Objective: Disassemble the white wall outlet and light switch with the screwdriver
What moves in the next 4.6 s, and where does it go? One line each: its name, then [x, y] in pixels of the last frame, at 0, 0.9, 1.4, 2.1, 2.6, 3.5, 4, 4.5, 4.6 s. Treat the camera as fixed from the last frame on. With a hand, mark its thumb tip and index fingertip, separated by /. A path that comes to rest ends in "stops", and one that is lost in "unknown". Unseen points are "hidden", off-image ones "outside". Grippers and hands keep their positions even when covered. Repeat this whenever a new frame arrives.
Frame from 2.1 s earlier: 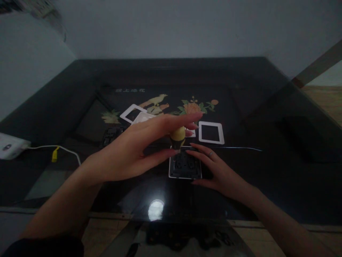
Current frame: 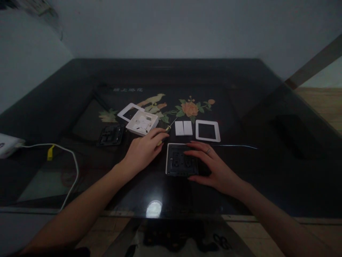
black switch mechanism plate: [182, 160] [182, 160] [182, 161] [184, 158] [184, 153] stops
left hand: [161, 143]/[168, 137] [170, 162]/[176, 145] [168, 167]/[182, 154] [170, 154]/[182, 151] [179, 155]/[182, 151] [178, 153]/[184, 146] [179, 153]/[183, 145] [175, 149]/[180, 145] [176, 149]/[179, 145]
right hand: [189, 177]/[185, 155] [186, 178]/[184, 156] [189, 176]/[184, 154] [196, 156]/[183, 147] [191, 159]/[187, 147] [193, 157]/[191, 144] [193, 160]/[194, 146] [201, 147]/[194, 146] [199, 150]/[194, 143]

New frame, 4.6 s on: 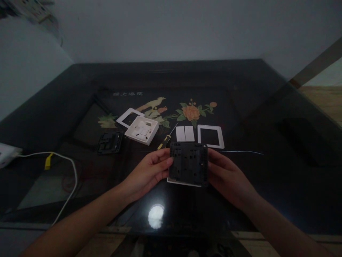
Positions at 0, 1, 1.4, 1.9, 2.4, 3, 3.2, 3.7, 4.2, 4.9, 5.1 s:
black switch mechanism plate: [189, 163] [190, 165] [188, 163] [188, 164] [188, 165] [195, 157] [196, 158] [199, 157] [192, 159] [168, 201] [156, 205]
left hand: [177, 160]/[181, 154] [178, 161]/[183, 155] [178, 162]/[182, 154] [178, 161]/[182, 154] [178, 165]/[182, 154] [174, 162]/[181, 152] [178, 163]/[180, 158] [144, 148]/[149, 148] [144, 156]/[150, 155] [154, 170]/[170, 179] [152, 176]/[164, 180]
right hand: [202, 161]/[197, 152] [205, 154]/[199, 154] [194, 170]/[189, 156] [201, 163]/[189, 155] [201, 164]/[190, 155] [209, 155]/[200, 148] [207, 154]/[200, 148] [210, 153]/[205, 147] [204, 157]/[196, 151] [186, 210]/[162, 201] [179, 224]/[157, 202]

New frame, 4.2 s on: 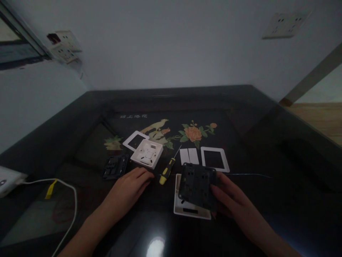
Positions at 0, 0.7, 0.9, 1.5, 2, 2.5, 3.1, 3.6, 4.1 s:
black switch mechanism plate: [198, 186] [177, 240] [165, 246] [148, 242] [158, 218] [172, 178] [184, 182] [180, 185] [187, 197]
white switch rocker: [193, 156] [193, 156] [193, 156] [193, 156] [196, 156] [198, 156] [208, 180] [203, 180] [196, 191]
left hand: [148, 181]/[154, 179] [161, 201]/[177, 211] [160, 208]/[171, 212] [139, 220]/[160, 187] [150, 204]/[163, 184] [165, 172]/[168, 161] [188, 200]/[174, 160] [188, 201]/[173, 159] [194, 218]/[177, 163]
right hand: [210, 184]/[201, 175] [198, 252]/[172, 240] outside/[167, 243] [154, 193]/[150, 192] [178, 168]/[172, 163] [197, 160]/[193, 148] [210, 188]/[206, 169] [208, 189]/[204, 170] [201, 213]/[196, 177]

